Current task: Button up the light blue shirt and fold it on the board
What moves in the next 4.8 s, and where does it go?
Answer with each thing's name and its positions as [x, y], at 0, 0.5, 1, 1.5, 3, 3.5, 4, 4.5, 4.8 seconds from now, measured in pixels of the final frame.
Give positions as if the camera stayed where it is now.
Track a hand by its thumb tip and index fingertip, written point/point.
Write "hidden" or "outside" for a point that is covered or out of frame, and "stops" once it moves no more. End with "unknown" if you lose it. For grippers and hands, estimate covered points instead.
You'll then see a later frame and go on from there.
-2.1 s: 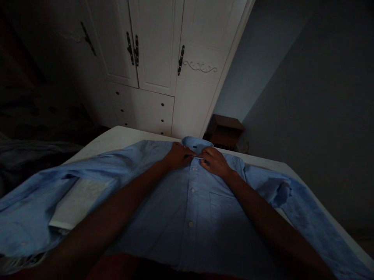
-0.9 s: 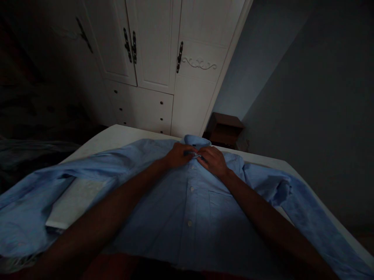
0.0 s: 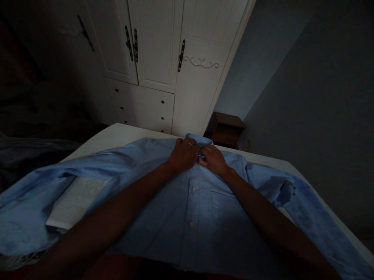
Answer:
right hand: [197, 157]/[198, 156] [197, 157]/[195, 155] [196, 158]/[192, 151] [196, 157]/[193, 147] stops

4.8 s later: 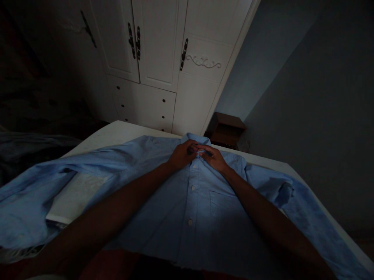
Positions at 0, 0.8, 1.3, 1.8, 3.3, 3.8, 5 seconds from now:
left hand: [196, 154]/[198, 145] [193, 152]/[194, 143] [193, 150]/[191, 145] [193, 151]/[193, 146] [193, 152]/[194, 149] [195, 154]/[199, 151] [196, 159]/[197, 153]
right hand: [198, 154]/[195, 147] [196, 155]/[195, 154] [196, 154]/[196, 154] [194, 155]/[197, 160] [194, 156]/[194, 153] stops

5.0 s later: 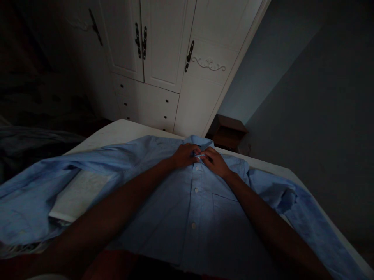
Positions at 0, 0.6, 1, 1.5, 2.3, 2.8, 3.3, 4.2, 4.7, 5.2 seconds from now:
light blue button-up shirt: [196, 195] [196, 195] [196, 196] [195, 196] [196, 195] [196, 194] [195, 186] [191, 195] [189, 195] [187, 194]
left hand: [199, 161]/[200, 155] [199, 159]/[200, 155] [198, 157]/[199, 156] [192, 153]/[198, 153] [190, 149]/[193, 147] [192, 148]/[193, 149] [195, 138]/[194, 138] [167, 137]/[163, 134] [149, 129]/[148, 130] [167, 138]/[167, 132]
right hand: [201, 157]/[198, 157] [201, 156]/[199, 157] [201, 157]/[200, 158] [202, 158]/[198, 154] [204, 149]/[204, 152] [204, 150]/[203, 152] [204, 142]/[203, 144] [220, 148]/[223, 148] [235, 152]/[232, 154] [224, 151]/[223, 148]

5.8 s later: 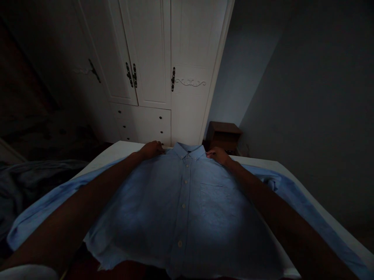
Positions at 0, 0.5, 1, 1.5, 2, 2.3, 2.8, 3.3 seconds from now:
light blue button-up shirt: [184, 201] [184, 201] [184, 200] [184, 200] [180, 198] [180, 200] [177, 198] [178, 197]
left hand: [164, 153]/[165, 154] [163, 147]/[163, 147] [163, 146]/[157, 148] [150, 147]/[150, 149] [149, 147]/[148, 146] [175, 151]/[174, 145] [195, 167]/[190, 156] [194, 166]/[190, 155]
right hand: [208, 156]/[206, 156] [210, 151]/[209, 153] [211, 151]/[210, 153] [232, 163]/[232, 162] unknown

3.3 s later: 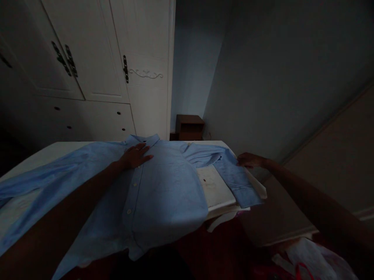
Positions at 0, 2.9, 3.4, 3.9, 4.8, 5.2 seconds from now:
light blue button-up shirt: [136, 187] [137, 187] [121, 196] [116, 203] [130, 192] [125, 196]
left hand: [151, 156]/[149, 147] [153, 155]/[156, 145] [169, 167]/[173, 162] unknown
right hand: [237, 164]/[243, 164] [275, 135]/[268, 138] [171, 117]/[167, 117] [104, 194]/[112, 178] [191, 181]/[190, 167] [186, 177]/[181, 160]

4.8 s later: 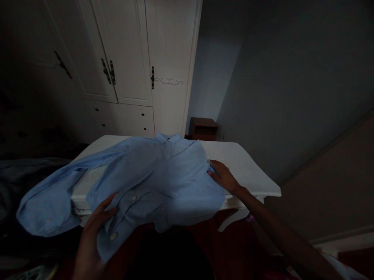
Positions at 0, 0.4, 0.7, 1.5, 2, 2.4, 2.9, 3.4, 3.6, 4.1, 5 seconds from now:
light blue button-up shirt: [161, 176] [161, 176] [160, 176] [159, 173] [154, 171] stops
right hand: [209, 172]/[208, 161] [204, 169]/[201, 155] [211, 164]/[209, 163] [211, 162]/[208, 164] [212, 165]/[207, 162] [216, 169]/[215, 171] [216, 172]/[210, 168] [211, 160]/[210, 164] [211, 159]/[210, 164] [210, 163]/[210, 166] [215, 167]/[211, 164]

